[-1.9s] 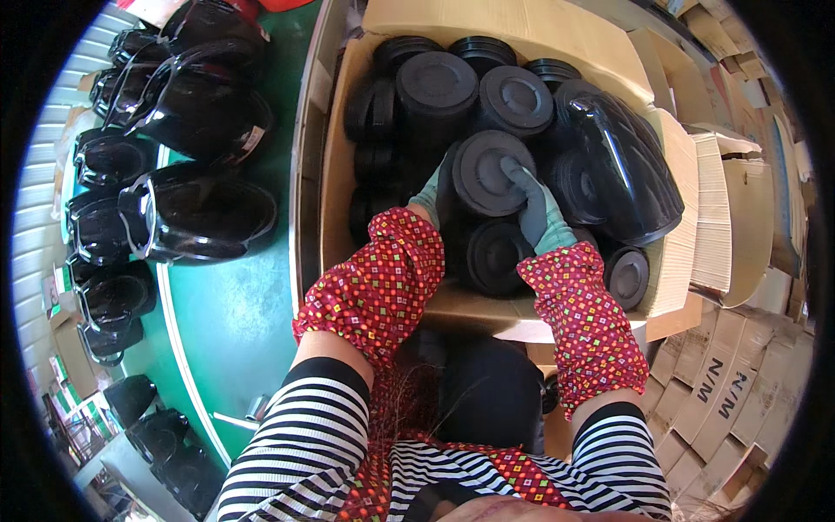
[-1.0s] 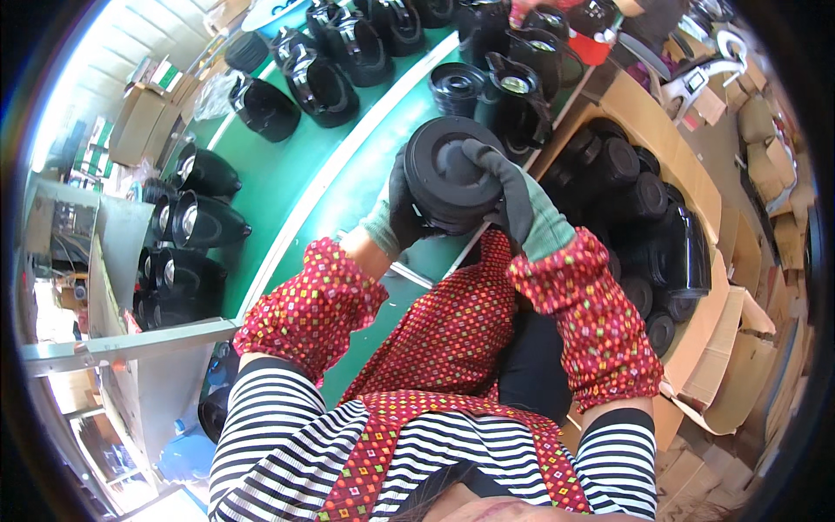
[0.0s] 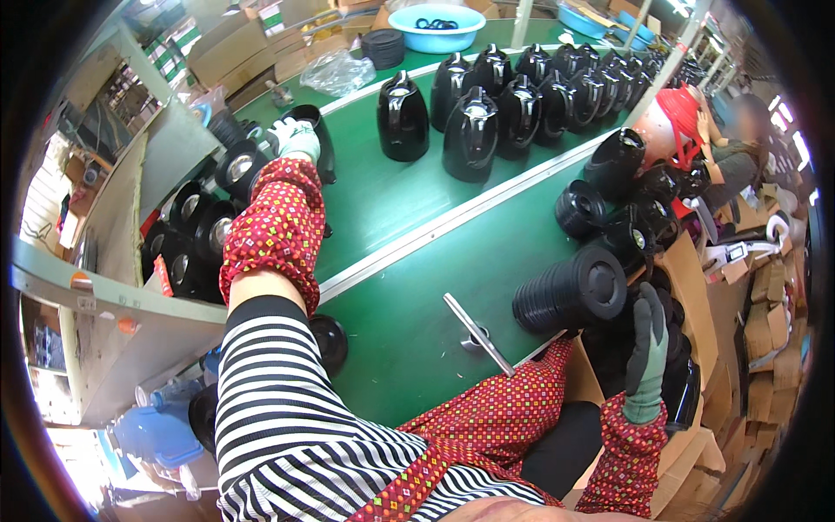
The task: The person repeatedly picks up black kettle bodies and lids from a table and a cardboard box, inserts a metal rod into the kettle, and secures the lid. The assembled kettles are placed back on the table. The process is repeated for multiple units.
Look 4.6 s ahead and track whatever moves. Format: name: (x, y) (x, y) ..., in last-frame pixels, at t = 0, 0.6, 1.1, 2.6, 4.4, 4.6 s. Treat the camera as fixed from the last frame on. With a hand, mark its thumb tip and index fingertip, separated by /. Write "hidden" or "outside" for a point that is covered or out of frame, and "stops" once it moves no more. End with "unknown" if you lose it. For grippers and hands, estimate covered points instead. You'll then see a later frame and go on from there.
glossy black kettle body: (309, 144) (446, 258) (529, 426) (517, 452) (536, 486) (547, 475)
black round lid: (599, 283) (599, 283) (599, 283) (591, 500) (592, 521) (590, 506)
left hand: (311, 138)/(306, 129) (406, 296)/(440, 271) (455, 413)/(475, 345) (509, 440)/(540, 421) (514, 476)/(546, 425) (531, 462)/(560, 429)
right hand: (642, 310)/(647, 286) (525, 325)/(542, 277) (592, 440)/(571, 412) (553, 520)/(613, 454) (599, 516)/(613, 459) (606, 493)/(605, 451)

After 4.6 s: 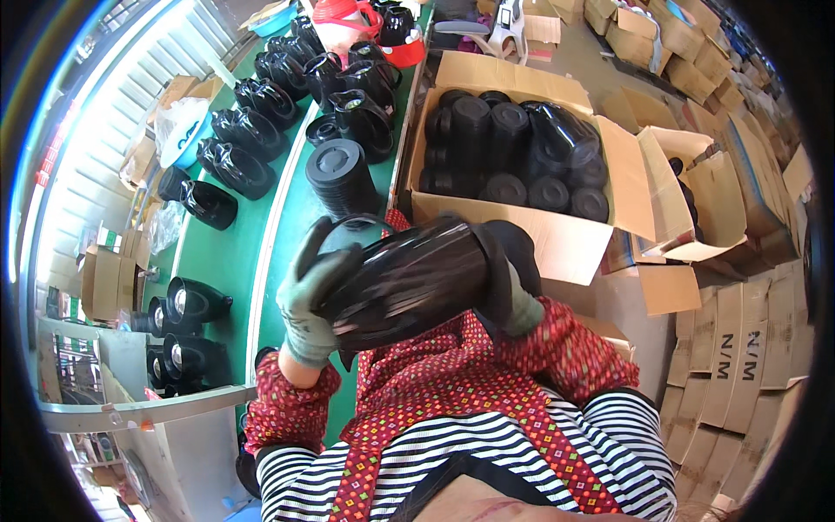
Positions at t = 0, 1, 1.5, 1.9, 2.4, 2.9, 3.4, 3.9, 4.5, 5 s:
glossy black kettle body: (407, 283) (469, 268) (442, 292) (419, 244) (414, 215) (420, 237) (459, 240) (430, 227) (435, 262) (431, 243)
metal T-handle wrench: (328, 267) (328, 267) (332, 273) (395, 233) (430, 234) (430, 245) (446, 243) (445, 241) (379, 237) (326, 299)
black round lid: (488, 265) (502, 200) (441, 260) (429, 250) (414, 237) (418, 255) (425, 246) (432, 236) (437, 246) (458, 177)
left hand: (359, 285)/(353, 247) (400, 325)/(392, 281) (317, 290)/(320, 266) (365, 251)/(373, 213) (501, 263)/(508, 222) (481, 281)/(492, 251) (427, 222)/(439, 186) (425, 236)/(437, 214) (355, 250)/(354, 238) (363, 333)/(325, 286)
right hand: (490, 242)/(449, 222) (475, 197)/(454, 198) (428, 250)/(416, 246) (411, 214)/(387, 195) (431, 209)/(410, 210) (420, 249)/(406, 231) (452, 259)/(439, 219) (469, 245)/(455, 203) (462, 284)/(445, 223) (467, 193)/(460, 185)

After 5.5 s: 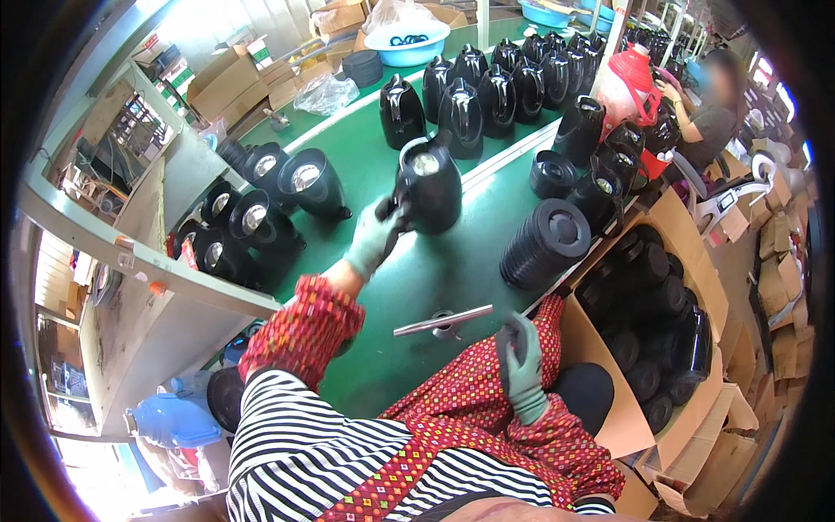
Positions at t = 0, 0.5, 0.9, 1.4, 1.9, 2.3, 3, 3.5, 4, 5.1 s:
glossy black kettle body: (428, 183) (421, 140) stops
glossy black kettle body: (313, 183) (313, 183) (317, 189) (487, 336) (485, 356) (438, 341) (507, 379) (542, 403) (554, 415) (560, 410)
black round lid: (562, 228) (562, 228) (562, 228) (562, 228) (562, 228) (557, 224) (584, 400) (600, 440) (608, 451) (625, 448)
left hand: (408, 208)/(409, 202) (397, 172)/(363, 149) (332, 198)/(313, 188) (441, 379)/(453, 351) (447, 353)/(456, 300) (437, 325)/(456, 303) (470, 350)/(498, 341) (502, 377)/(510, 308) (510, 381)/(525, 322) (522, 362)/(546, 372)
right hand: (501, 340)/(513, 315) (481, 360)/(488, 332) (483, 350)/(491, 323) (513, 331)/(505, 302) (538, 385)/(516, 366) (527, 242)/(556, 192) (536, 436)/(585, 348) (623, 419)/(605, 381) (621, 433)/(609, 387) (582, 473)/(628, 401)

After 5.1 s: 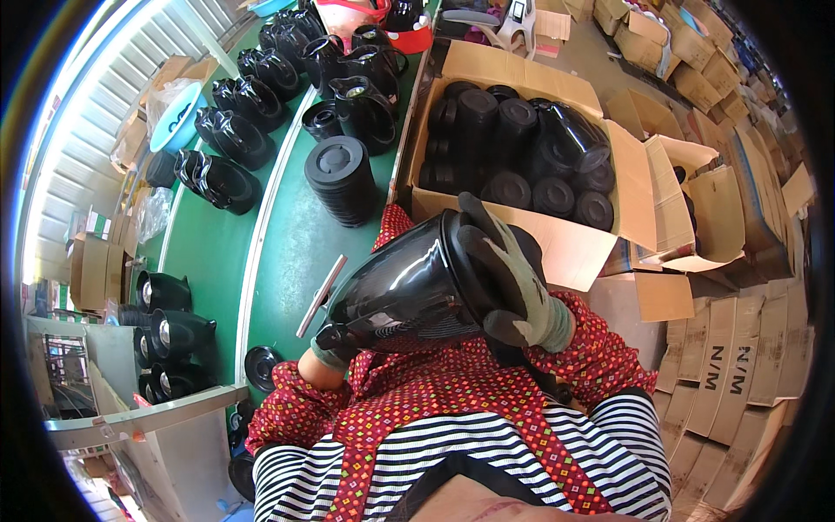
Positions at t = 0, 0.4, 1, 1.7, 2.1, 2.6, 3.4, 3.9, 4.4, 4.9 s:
glossy black kettle body: (407, 287) (434, 270) (452, 310) (469, 284) (453, 252) (440, 229) (464, 231) (452, 229) (442, 227) (442, 252)
metal T-handle wrench: (322, 298) (322, 298) (332, 281) (388, 251) (449, 221) (439, 220) (462, 197) (448, 197) (435, 197) (323, 260)
black round lid: (483, 271) (509, 252) (448, 264) (451, 249) (453, 238) (439, 219) (460, 205) (449, 213) (438, 219) (440, 233)
left hand: (378, 275)/(415, 265) (376, 277)/(382, 255) (321, 310)/(318, 275) (449, 271)/(477, 232) (400, 251)/(419, 269) (426, 253)/(431, 207) (449, 256)/(456, 231) (542, 267)/(529, 238) (449, 292)/(460, 279) (357, 262)/(352, 246)
right hand: (486, 326)/(461, 227) (507, 234)/(488, 216) (460, 273)/(431, 254) (430, 239)/(419, 223) (450, 247)/(436, 221) (455, 252)/(443, 214) (411, 185)/(393, 201) (399, 245)/(378, 239) (437, 241)/(421, 217) (479, 308)/(453, 250)

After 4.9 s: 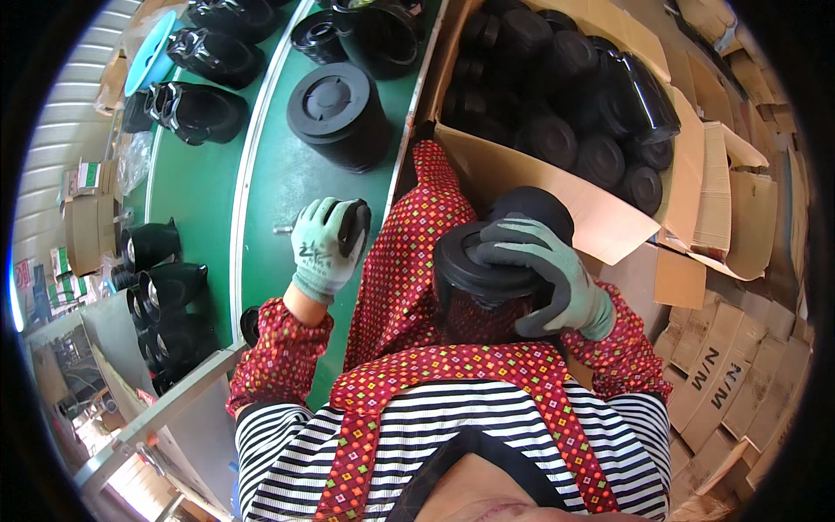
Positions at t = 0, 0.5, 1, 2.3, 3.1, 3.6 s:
glossy black kettle body: (485, 294) (470, 217) (175, 181) (163, 158) stops
glossy black kettle body: (153, 244) (153, 244) (153, 244) (193, 238) (325, 296) (322, 272)
metal T-handle wrench: (320, 231) (240, 271) stops
black round lid: (485, 258) (524, 131) hidden hidden hidden hidden
left hand: (363, 224)/(357, 204) (391, 309)/(358, 239) (185, 198)/(192, 200) (213, 275)/(195, 259) (336, 301)/(288, 245) (350, 286)/(319, 237)
right hand: (509, 321)/(490, 245) (553, 144)/(497, 135) (362, 236)/(350, 203) (265, 202)/(278, 151) (366, 260)/(350, 239) (332, 132)/(310, 74)

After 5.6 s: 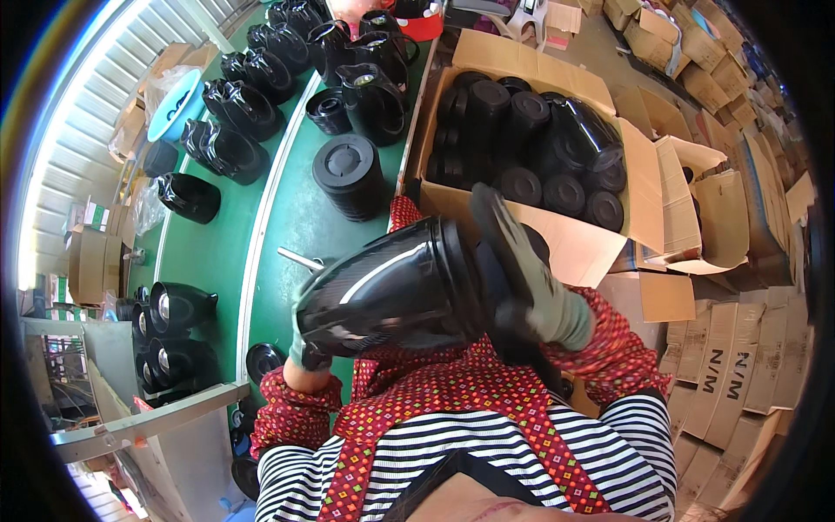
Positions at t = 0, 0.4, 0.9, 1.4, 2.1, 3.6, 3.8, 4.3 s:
glossy black kettle body: (389, 290) (405, 294) (403, 295) (411, 286) (492, 268) (492, 307) (509, 304) (471, 299)
metal T-handle wrench: (307, 261) (307, 261) (307, 261) (307, 261) (307, 261) (482, 231) (478, 230) (469, 227)
black round lid: (470, 271) (498, 279) (497, 284) (501, 271) (525, 203) (494, 278) (509, 279) (470, 266)
left hand: (377, 309)/(351, 267) (368, 305)/(352, 265) (367, 300)/(365, 264) (352, 286)/(358, 251) (402, 324)/(395, 265) (452, 289)/(472, 286) (498, 300)/(499, 283) (422, 217)/(432, 180)
right hand: (500, 265)/(461, 212) (498, 249)/(466, 202) (486, 278)/(455, 225) (489, 281)/(475, 205) (533, 200)/(497, 182) (463, 237)/(453, 217) (463, 245)/(450, 229) (487, 249)/(466, 216)

